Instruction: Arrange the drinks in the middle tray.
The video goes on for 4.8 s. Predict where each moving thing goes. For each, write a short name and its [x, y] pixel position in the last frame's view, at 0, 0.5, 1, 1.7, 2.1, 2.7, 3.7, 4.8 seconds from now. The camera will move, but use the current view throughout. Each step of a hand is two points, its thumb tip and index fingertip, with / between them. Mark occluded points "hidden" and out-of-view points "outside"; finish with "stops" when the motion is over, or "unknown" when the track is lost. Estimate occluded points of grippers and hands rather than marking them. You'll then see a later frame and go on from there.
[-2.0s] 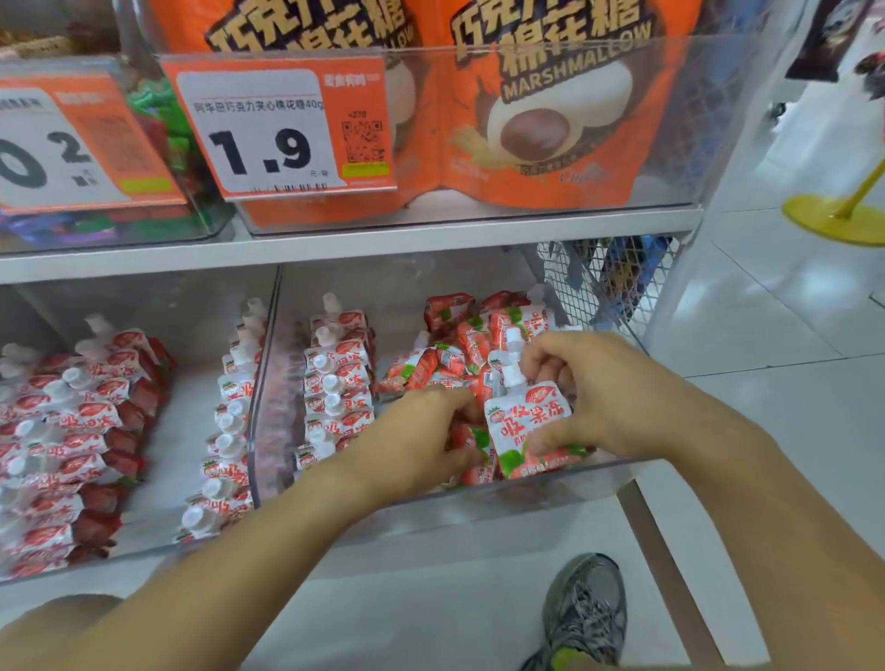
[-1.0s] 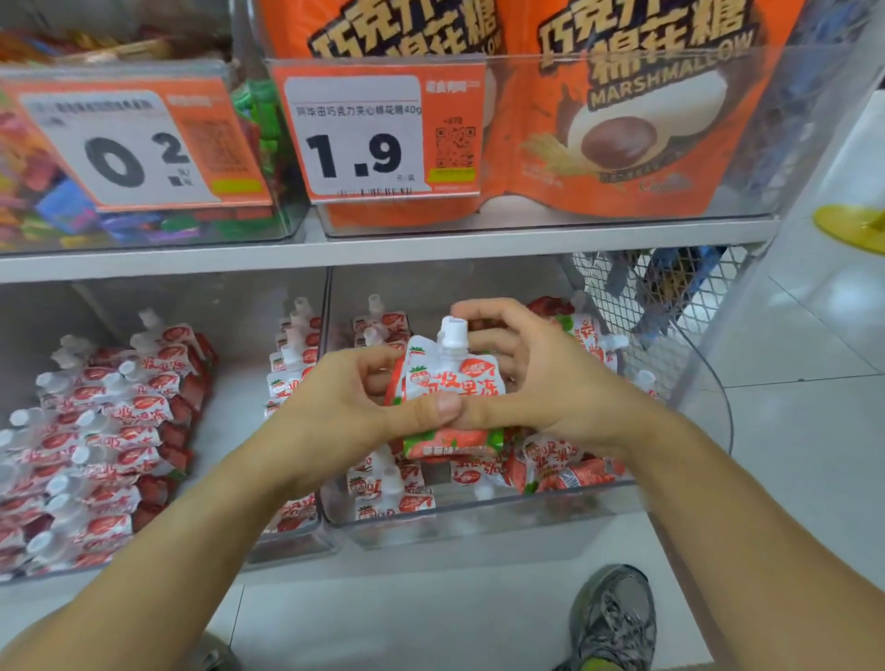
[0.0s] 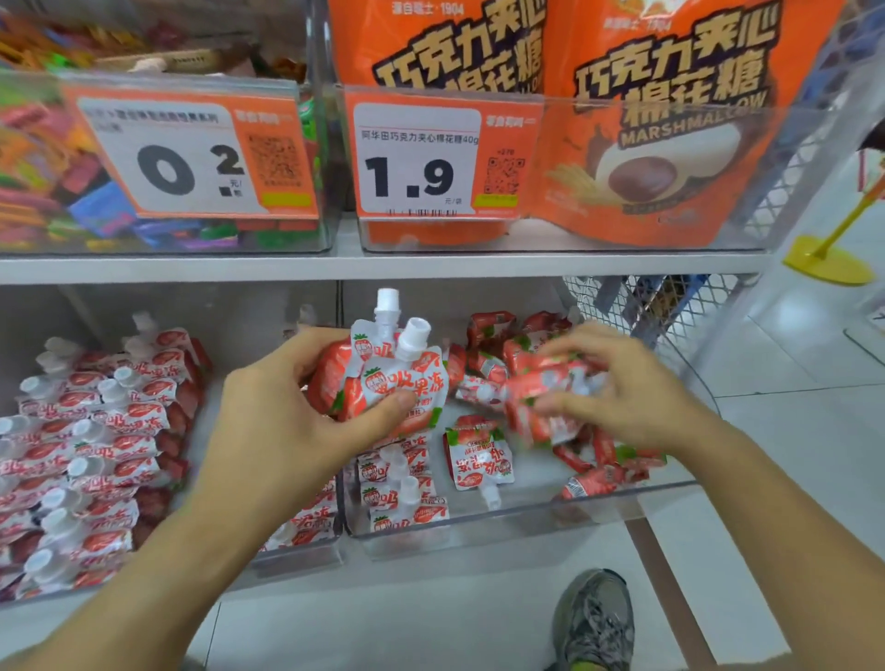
red and white jelly pouch: [397, 387] [458, 428] [447, 427] [407, 398] [416, 398] [436, 409] [506, 470] [505, 476]
red and white jelly pouch: [353, 362] [442, 396] [432, 395] [397, 361] [404, 362] [427, 375] [506, 440] [495, 446]
red and white jelly pouch: [478, 452] [478, 452] [478, 452] [478, 452] [496, 460] [492, 502] hidden [503, 500]
left hand: [416, 406]/[378, 345] [479, 465]/[449, 383] [478, 464]/[450, 376] [438, 429]/[415, 338] [445, 431]/[423, 341] [470, 441]/[442, 352] [522, 493]/[501, 429] [484, 368]/[446, 370]
right hand: [533, 409]/[531, 358] [554, 331]/[577, 282] [549, 358]/[568, 294] [467, 504]/[453, 409] [514, 453]/[493, 439] [500, 493]/[528, 501] [514, 489]/[488, 428] [493, 353]/[489, 323]

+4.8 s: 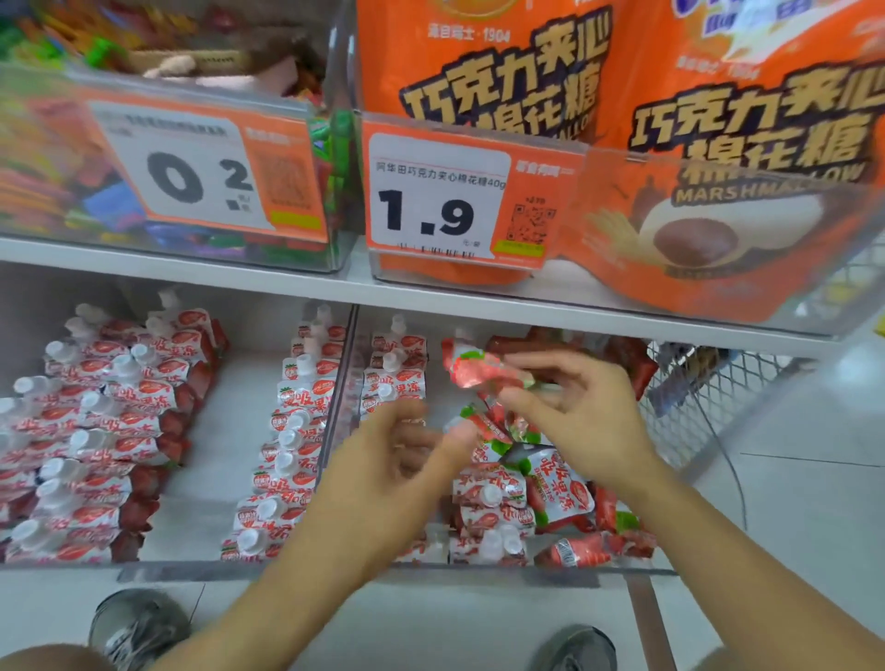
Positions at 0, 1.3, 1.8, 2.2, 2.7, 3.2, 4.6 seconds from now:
red and white jelly pouch: [484, 368] [417, 406] [474, 385] [485, 419] [489, 425] [489, 431] [482, 429]
red and white jelly pouch: hidden [466, 434] [481, 456] stops
red and white jelly pouch: [559, 488] [559, 488] [559, 488] [559, 488] [557, 488] [569, 460] [473, 406]
left hand: [480, 424]/[446, 407] [438, 427]/[428, 386] [480, 403]/[475, 364] [465, 423]/[488, 412] [501, 444]/[485, 392] [507, 441]/[495, 408] [478, 420]/[470, 401]
right hand: [500, 394]/[501, 362] [475, 437]/[492, 429] [494, 463]/[491, 463] [489, 435]/[480, 403] [584, 525]/[561, 450] [572, 419]/[576, 403] [546, 475]/[532, 405]

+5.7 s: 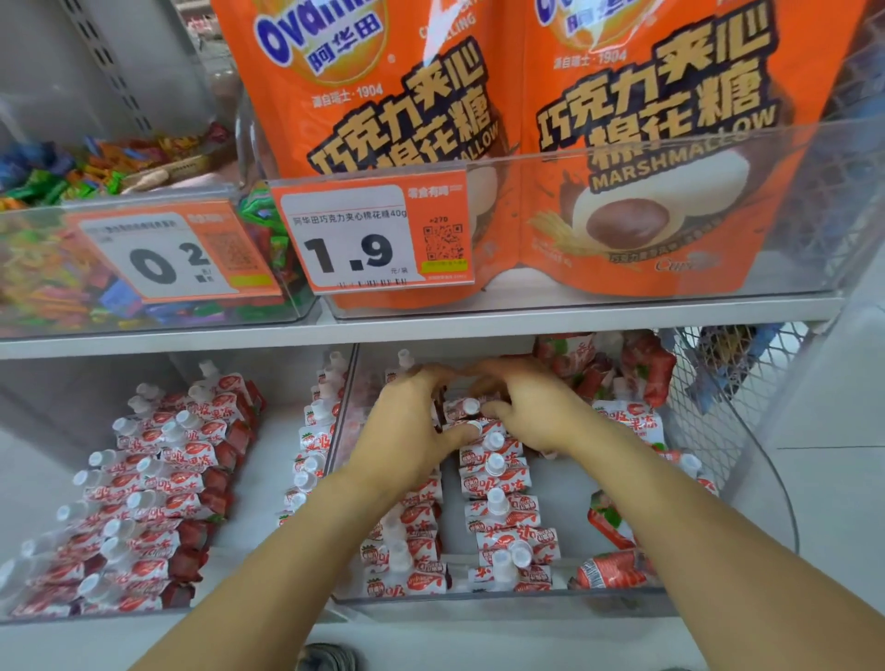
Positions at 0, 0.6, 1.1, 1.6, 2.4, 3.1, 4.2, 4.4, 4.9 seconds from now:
red and white jelly pouch: [629, 422] [540, 428] [540, 431] [525, 408] [456, 361] [472, 390] [479, 392] stops
red and white jelly pouch: [564, 351] [564, 351] [564, 351] [564, 351] [564, 351] [564, 351] [524, 352] [498, 337] [504, 336]
left hand: [482, 427]/[466, 372] [478, 439]/[481, 388] [478, 439]/[479, 393] [519, 404]/[522, 388] [529, 518]/[505, 437] [536, 524]/[495, 450] [531, 515]/[482, 456] [521, 505]/[481, 443] [480, 386]/[454, 365]
right hand: [483, 407]/[464, 377] [546, 473]/[527, 405] [539, 443]/[525, 385] [542, 422]/[537, 363] [479, 354]/[474, 351] [472, 387]/[474, 382] [516, 356]/[547, 316] [494, 352]/[516, 311] [497, 333]/[532, 310]

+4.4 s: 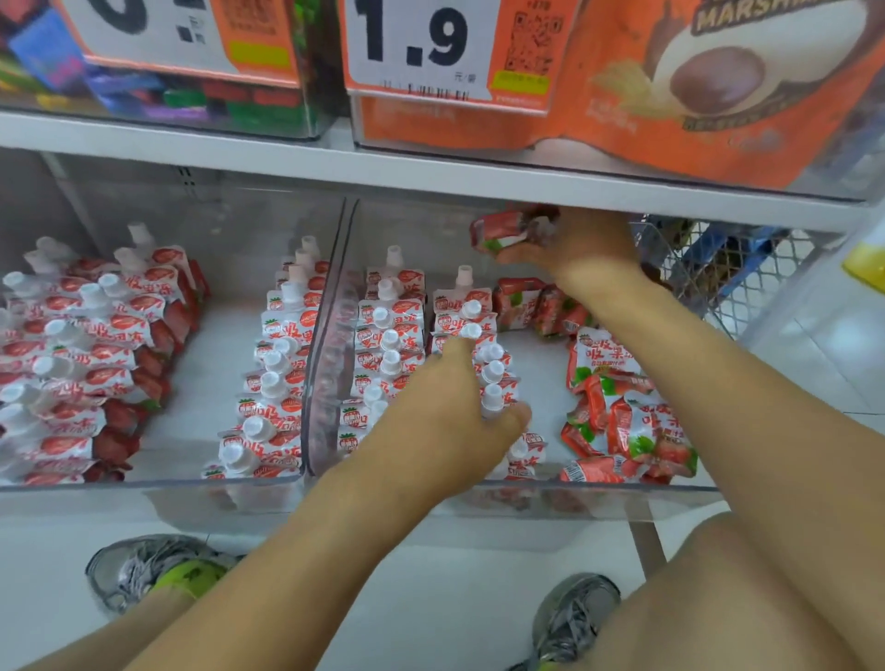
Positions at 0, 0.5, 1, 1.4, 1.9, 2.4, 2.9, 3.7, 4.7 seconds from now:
red and white jelly pouch: [512, 230] [515, 234] [483, 270] [480, 260] [469, 260] [460, 259] [456, 268] [473, 279] [473, 279]
left hand: [523, 396]/[479, 339] [477, 287]/[446, 266] [484, 314]/[467, 303] [473, 273]/[469, 220] [462, 243]/[466, 244] [463, 256]/[460, 257] [457, 262]/[454, 255] [465, 279]/[461, 267] [534, 440]/[497, 446]
right hand: [495, 254]/[520, 216] [498, 236]/[533, 220] [478, 261]/[476, 257] [483, 261]/[499, 256] [463, 299]/[461, 294] [472, 276]/[471, 267] [470, 307]/[461, 289] [497, 329]/[510, 304] [626, 452]/[589, 372]

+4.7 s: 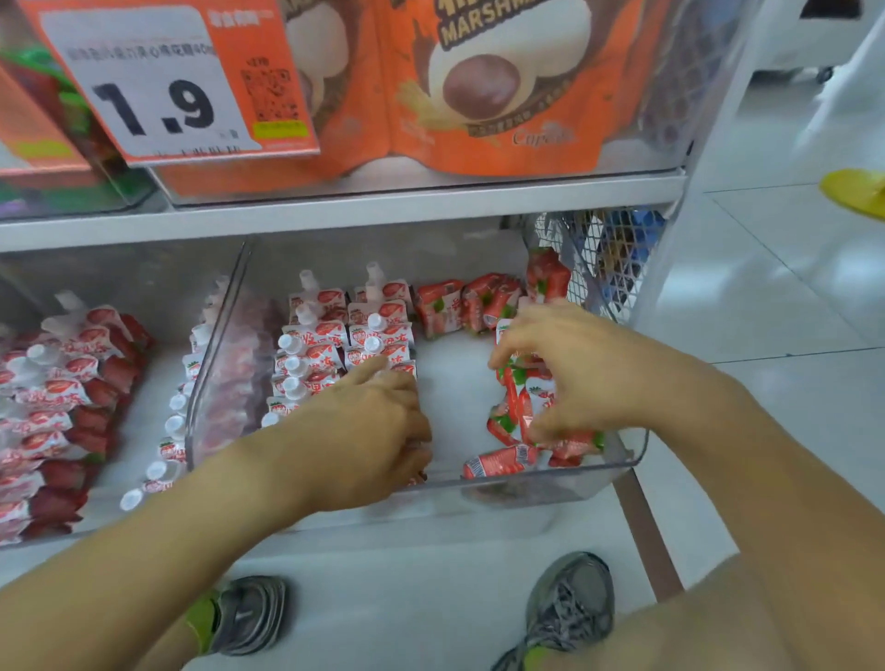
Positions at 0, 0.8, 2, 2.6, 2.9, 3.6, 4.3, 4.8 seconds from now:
red and white jelly pouch: [502, 462] [469, 432] [422, 345] [330, 336] [293, 344] [256, 338] [305, 284] [480, 352]
red and white jelly pouch: [532, 401] [526, 332] [474, 380] [387, 354] [353, 357] [322, 357] [357, 312] [514, 372]
red and white jelly pouch: hidden hidden hidden [517, 386] [506, 386] [423, 371] stops
red and white jelly pouch: hidden [537, 441] [537, 441] [537, 441] [537, 441] [513, 432] [463, 439] [457, 455]
left hand: [430, 444]/[408, 453] [468, 412]/[458, 425] [479, 362]/[453, 348] [399, 376]/[366, 329] [373, 373]/[339, 331] [360, 377]/[324, 332] [435, 330]/[384, 291] [545, 403]/[530, 363]
right hand: [524, 442]/[486, 369] [514, 358]/[517, 305] [445, 358]/[483, 324] [505, 429]/[501, 364] [529, 431]/[495, 350] [479, 460]/[467, 364] [472, 423]/[490, 408] [547, 402]/[523, 328]

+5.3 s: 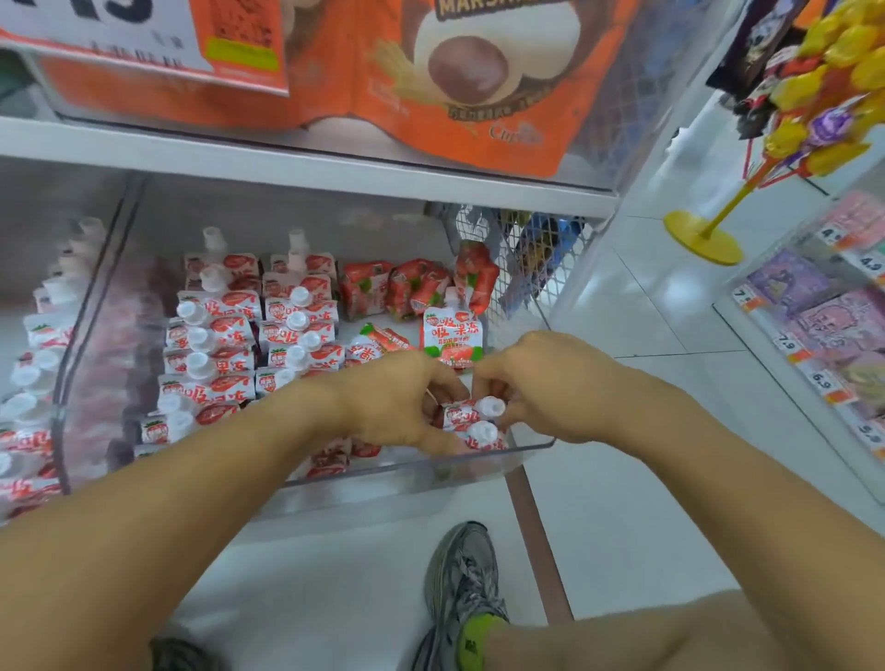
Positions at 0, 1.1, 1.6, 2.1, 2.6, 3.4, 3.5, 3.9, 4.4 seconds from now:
red and white jelly pouch: [473, 440] [441, 442] stops
red and white jelly pouch: [474, 275] [471, 298] [460, 312] [454, 366] [458, 371] [477, 401] stops
red and white jelly pouch: [452, 336] [452, 336] [452, 336] [452, 336] [452, 336] [452, 336] [439, 357] [440, 358] [434, 353]
left hand: [465, 450]/[468, 402] [468, 408]/[467, 402] [435, 361]/[434, 374] [448, 375]/[430, 391] [478, 418]/[444, 426] [487, 446]/[474, 369] [485, 444]/[469, 368] [486, 447]/[477, 381] [489, 446]/[468, 386]
right hand: [495, 407]/[476, 401] [477, 331]/[451, 276] [440, 357]/[466, 282] [450, 360]/[442, 316] [465, 399]/[474, 357] [453, 348]/[440, 331] [438, 366]/[436, 332] [448, 385]/[432, 335] [449, 381]/[451, 338]

